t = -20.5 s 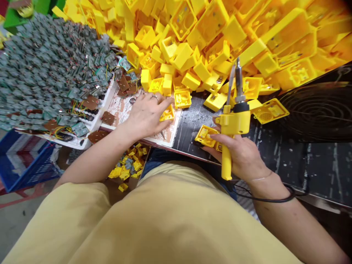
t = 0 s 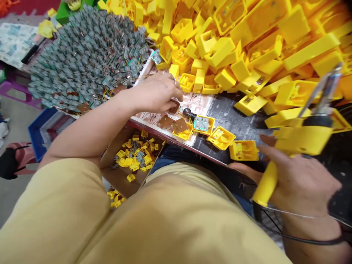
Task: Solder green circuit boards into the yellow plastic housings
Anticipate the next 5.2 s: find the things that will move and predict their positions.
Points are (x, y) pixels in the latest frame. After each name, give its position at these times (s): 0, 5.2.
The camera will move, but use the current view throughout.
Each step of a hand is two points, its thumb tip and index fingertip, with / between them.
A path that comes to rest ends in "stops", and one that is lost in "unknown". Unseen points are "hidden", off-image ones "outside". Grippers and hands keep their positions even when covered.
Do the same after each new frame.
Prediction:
yellow soldering gun: (300, 141) (299, 182)
left hand: (175, 103)/(176, 104) (223, 131)/(216, 135)
right hand: (234, 159)/(258, 145) (302, 205)/(315, 203)

